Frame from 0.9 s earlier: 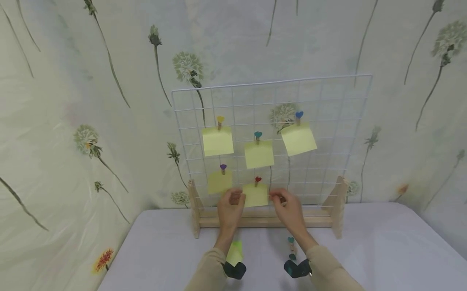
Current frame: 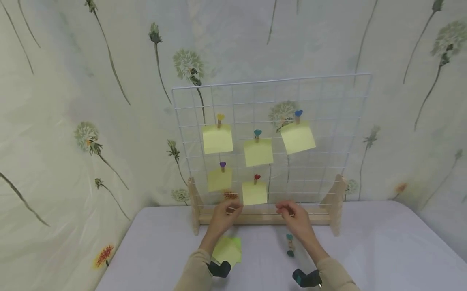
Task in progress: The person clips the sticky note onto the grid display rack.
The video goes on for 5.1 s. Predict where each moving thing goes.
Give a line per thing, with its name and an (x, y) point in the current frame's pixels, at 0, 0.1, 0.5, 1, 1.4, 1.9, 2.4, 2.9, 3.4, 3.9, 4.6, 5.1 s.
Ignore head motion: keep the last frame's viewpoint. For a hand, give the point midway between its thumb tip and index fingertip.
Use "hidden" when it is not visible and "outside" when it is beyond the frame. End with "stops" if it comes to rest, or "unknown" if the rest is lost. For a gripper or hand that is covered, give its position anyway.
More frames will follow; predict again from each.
pale yellow sticky note: (228, 253) (228, 253) (228, 253) (228, 253) (228, 253) (228, 253) (228, 253) (227, 248) (229, 244) (227, 239) (225, 234) (225, 230)
left hand: (251, 205) (250, 206) (249, 214) (245, 221) (241, 226) (238, 229) (234, 228) (236, 234) (233, 229) (230, 224) (227, 221) (226, 220)
right hand: (287, 205) (287, 206) (288, 210) (294, 216) (300, 223) (305, 227) (312, 225) (307, 226) (303, 230) (302, 231) (303, 229) (298, 228)

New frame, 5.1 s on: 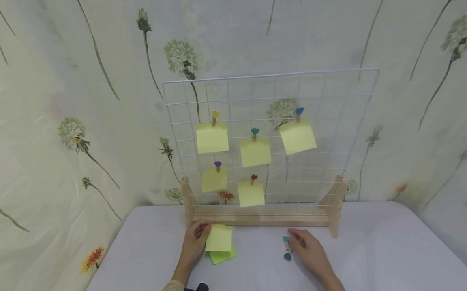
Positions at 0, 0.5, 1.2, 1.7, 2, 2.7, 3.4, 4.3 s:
pale yellow sticky note: (219, 238) (220, 239) (220, 240) (224, 237) (233, 237) (259, 234) (271, 229) (291, 223)
teal heart clothespin: (287, 242) (287, 242) (286, 240) (289, 238) (290, 238) (289, 236) (300, 224) (303, 208)
left hand: (221, 221) (222, 222) (222, 223) (226, 220) (235, 220) (258, 216) (270, 212) (289, 205)
right hand: (296, 230) (293, 234) (296, 234) (298, 230) (297, 229) (298, 229) (310, 220) (314, 204)

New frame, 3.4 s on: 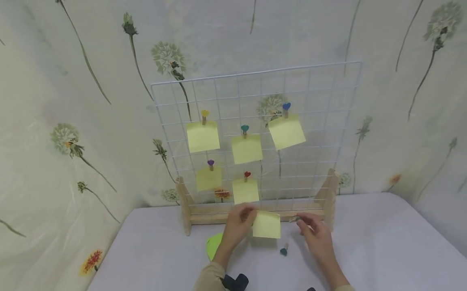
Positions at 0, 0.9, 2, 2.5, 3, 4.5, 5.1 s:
pale yellow sticky note: (266, 225) (285, 218) (282, 200) (281, 198) (280, 194) (278, 189) (278, 190)
teal heart clothespin: (295, 219) (298, 203) (301, 193) (297, 188) (292, 183) (283, 176) (281, 177)
left hand: (265, 208) (283, 200) (278, 185) (277, 184) (277, 180) (277, 176) (277, 176)
right hand: (305, 215) (308, 199) (312, 190) (308, 186) (301, 180) (292, 172) (291, 172)

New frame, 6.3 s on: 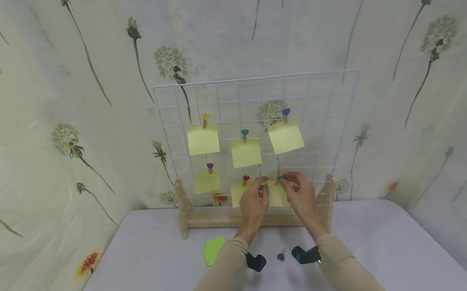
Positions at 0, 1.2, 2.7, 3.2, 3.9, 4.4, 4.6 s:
left hand: (275, 180) (269, 192) (249, 205) (236, 212) (229, 221) (222, 226) (219, 233)
right hand: (288, 176) (290, 196) (287, 216) (287, 224) (292, 234) (297, 233) (297, 234)

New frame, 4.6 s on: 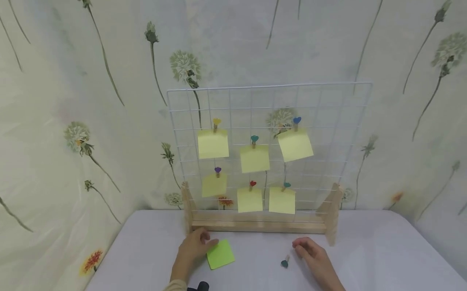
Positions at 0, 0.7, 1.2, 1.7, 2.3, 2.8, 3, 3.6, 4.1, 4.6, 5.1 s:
bright green sticky note: (220, 254) (222, 255) (221, 258) (228, 237) (227, 242) (223, 243) (224, 246) (225, 248) (226, 248) (233, 248) (245, 251)
dark green heart clothespin: (285, 262) (285, 262) (285, 262) (285, 262) (285, 262) (285, 262) (285, 262) (286, 253) (291, 249) stops
left hand: (223, 236) (222, 249) (223, 246) (228, 230) (230, 229) (229, 228) (229, 230) (230, 232) (230, 233) (237, 232) (248, 231)
right hand: (301, 240) (299, 242) (297, 243) (297, 245) (297, 245) (293, 248) (290, 254) (293, 247) (298, 243) stops

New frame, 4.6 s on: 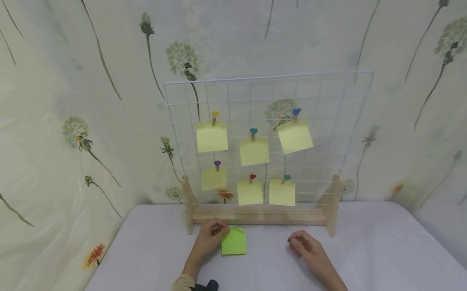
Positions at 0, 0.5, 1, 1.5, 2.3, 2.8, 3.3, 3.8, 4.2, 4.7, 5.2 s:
bright green sticky note: (233, 241) (246, 243) (261, 240) (270, 233) (286, 217) (288, 208) (294, 194) (300, 185) (306, 181) (306, 174) (309, 171)
dark green heart clothespin: (290, 242) (289, 240) (294, 236) (300, 233) (314, 220) (319, 212) (325, 193) (327, 184) (325, 178) (323, 170) (321, 160)
left hand: (237, 225) (248, 224) (260, 222) (270, 215) (287, 198) (291, 190) (295, 178) (302, 170) (306, 165) (307, 160) (309, 157)
right hand: (297, 235) (295, 234) (299, 230) (308, 226) (324, 214) (329, 207) (335, 191) (337, 183) (336, 177) (334, 168) (332, 159)

